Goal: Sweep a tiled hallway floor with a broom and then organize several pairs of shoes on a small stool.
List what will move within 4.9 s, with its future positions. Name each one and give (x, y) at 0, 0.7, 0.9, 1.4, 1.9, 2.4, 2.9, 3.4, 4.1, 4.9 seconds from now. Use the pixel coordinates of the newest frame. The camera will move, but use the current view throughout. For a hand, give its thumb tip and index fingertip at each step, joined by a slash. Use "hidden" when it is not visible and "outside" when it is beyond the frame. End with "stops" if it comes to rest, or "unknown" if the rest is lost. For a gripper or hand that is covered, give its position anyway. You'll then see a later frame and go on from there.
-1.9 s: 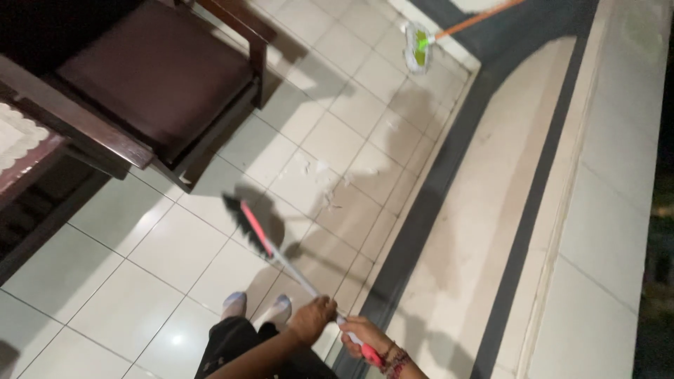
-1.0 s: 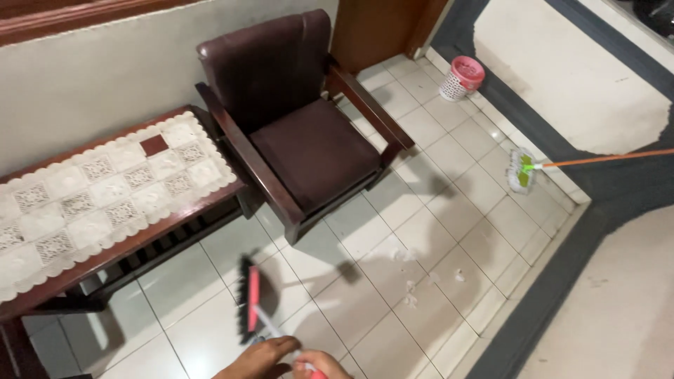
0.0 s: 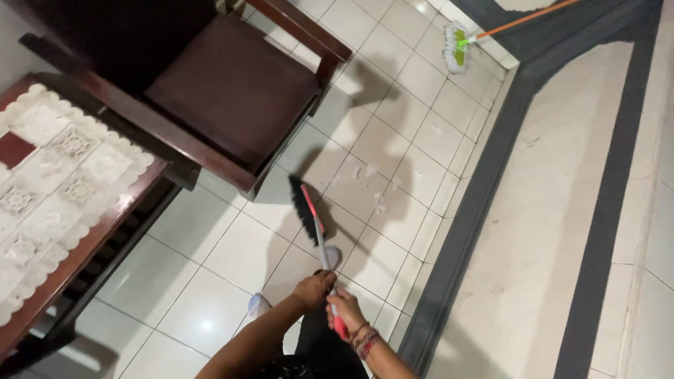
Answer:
red and black broom: (318, 230) (340, 162) (378, 152) (327, 157) (387, 129) (397, 140) (441, 144) (433, 234) (472, 163) (367, 28)
white paper scraps: (370, 183) (370, 183) (370, 183) (370, 183) (391, 169) (453, 125) (486, 106) (443, 145) stops
left hand: (330, 291)/(332, 282) (358, 201)/(362, 195) (385, 195)/(387, 192) (348, 201)/(351, 193) (382, 168)/(386, 165) (408, 209)/(407, 209) (404, 182)/(415, 185) (385, 262)/(393, 264) (444, 158)/(451, 160) (374, 76)/(380, 77)
right hand: (330, 297)/(329, 296) (361, 203)/(362, 206) (382, 199)/(383, 202) (353, 198)/(353, 202) (390, 160)/(386, 164) (421, 202)/(413, 207) (400, 195)/(407, 188) (402, 259)/(397, 255) (443, 153)/(444, 152) (394, 68)/(393, 66)

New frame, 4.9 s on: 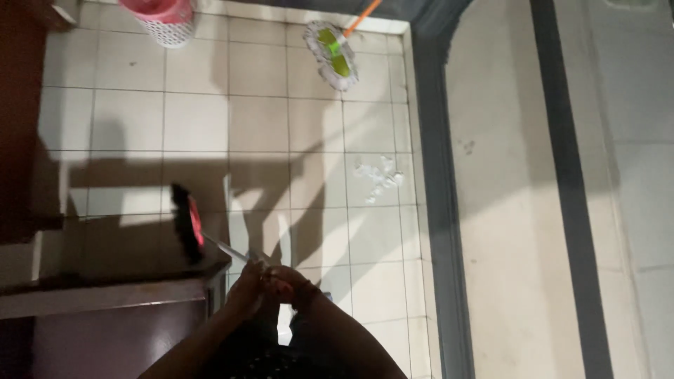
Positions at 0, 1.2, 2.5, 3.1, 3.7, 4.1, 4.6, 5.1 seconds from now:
red and black broom: (210, 239) (93, 232) (74, 52) (246, 31) (272, 30) (350, 99) (363, 209) (393, 133)
left hand: (257, 269)/(265, 262) (168, 246)/(166, 231) (123, 80)/(129, 83) (215, 85)/(225, 87) (267, 79)/(277, 82) (285, 146)/(288, 154) (316, 168)/(312, 177) (331, 99)/(334, 113)
right hand: (271, 270)/(267, 275) (164, 232)/(152, 244) (118, 78)/(119, 84) (207, 82)/(205, 83) (271, 73)/(264, 74) (286, 140)/(285, 140) (316, 159)/(316, 160) (335, 92)/(332, 94)

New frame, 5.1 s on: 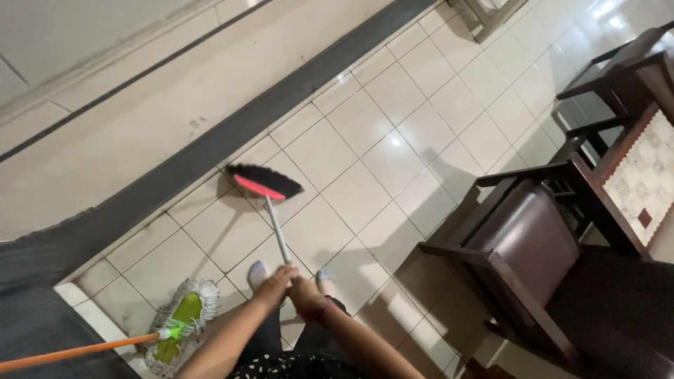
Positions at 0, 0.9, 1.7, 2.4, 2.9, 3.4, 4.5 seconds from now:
red and black broom: (271, 208) (267, 200) (375, 187) (299, 339) (307, 357) outside (433, 236)
left hand: (289, 287)/(301, 273) (323, 280)/(321, 264) (399, 258)/(406, 250) outside/(350, 370) outside/(386, 378) outside (443, 297)/(450, 293)
right hand: (288, 290)/(289, 291) (324, 281)/(319, 266) (401, 269)/(398, 261) outside outside outside (439, 313)/(434, 306)

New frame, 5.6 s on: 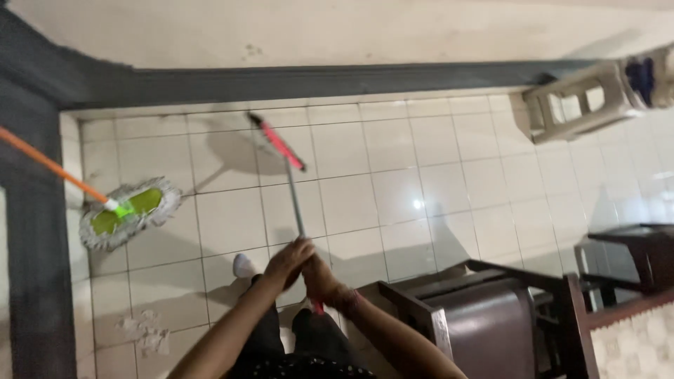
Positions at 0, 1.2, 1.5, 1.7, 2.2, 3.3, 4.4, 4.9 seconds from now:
red and black broom: (289, 168) (89, 96) (89, 100) (149, 117) (130, 170) (211, 111) (196, 225) (107, 270)
white paper scraps: (144, 333) (144, 333) (144, 333) (144, 333) (144, 333) (144, 333) (144, 333) (98, 375)
left hand: (300, 258)/(311, 247) (170, 146)/(172, 137) (169, 136)/(160, 120) (216, 153)/(215, 147) (190, 171)/(185, 169) (303, 165)/(299, 165) (224, 295)/(220, 280) (198, 278)/(190, 265)
right hand: (304, 277)/(305, 266) (199, 170)/(189, 163) (189, 155)/(182, 144) (223, 169)/(217, 153) (240, 168)/(239, 165) (308, 178)/(303, 170) (225, 272)/(219, 256) (202, 289)/(196, 288)

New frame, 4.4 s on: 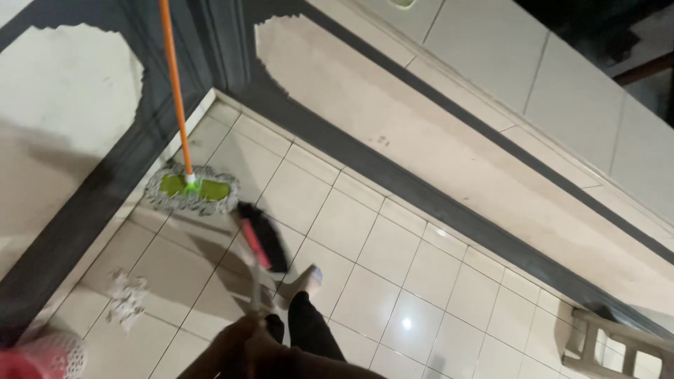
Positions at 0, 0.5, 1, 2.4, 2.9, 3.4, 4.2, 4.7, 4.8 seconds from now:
red and black broom: (256, 261) (175, 267) (313, 154) (202, 52) hidden hidden hidden hidden hidden
white paper scraps: (126, 298) (65, 320) hidden hidden hidden hidden hidden hidden hidden
left hand: (238, 348)/(243, 329) (237, 327)/(238, 308) (328, 188)/(333, 188) (203, 8)/(198, 7) unknown
right hand: (248, 319)/(252, 300) (234, 341)/(227, 331) (349, 191)/(337, 188) (216, 43)/(227, 19) (355, 94)/(376, 81) (464, 335)/(472, 337) outside outside outside

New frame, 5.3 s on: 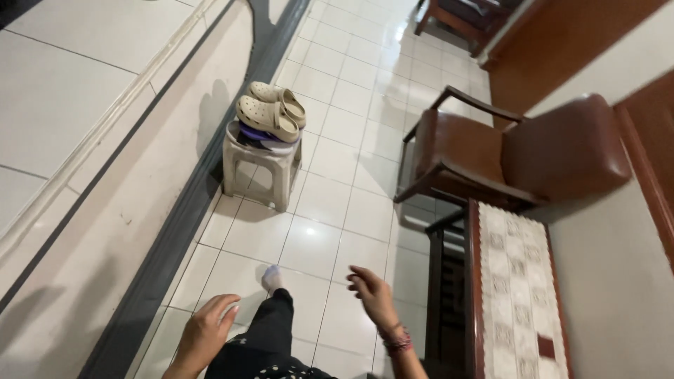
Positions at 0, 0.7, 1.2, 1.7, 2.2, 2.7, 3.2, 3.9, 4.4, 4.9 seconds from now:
beige clog: (266, 119) (266, 119) (266, 119) (260, 115) (259, 114) (263, 150) (248, 247) (235, 257) (217, 259) (220, 262)
left hand: (237, 308)/(236, 299) (278, 153)/(276, 149) (282, 129)/(273, 123) (282, 122)/(259, 110) (273, 126)/(254, 109) (273, 171)/(253, 159) (265, 258)/(250, 261) (246, 267)/(236, 267) (229, 270)/(219, 269) (252, 270)/(238, 271)
right hand: (355, 280)/(350, 269) (347, 182)/(341, 181) (319, 122)/(314, 123) (284, 109)/(277, 100) (278, 109)/(273, 104) (280, 147)/(270, 138) (263, 234)/(252, 230) (254, 250)/(248, 248) (239, 255)/(231, 250) (271, 260)/(268, 255)

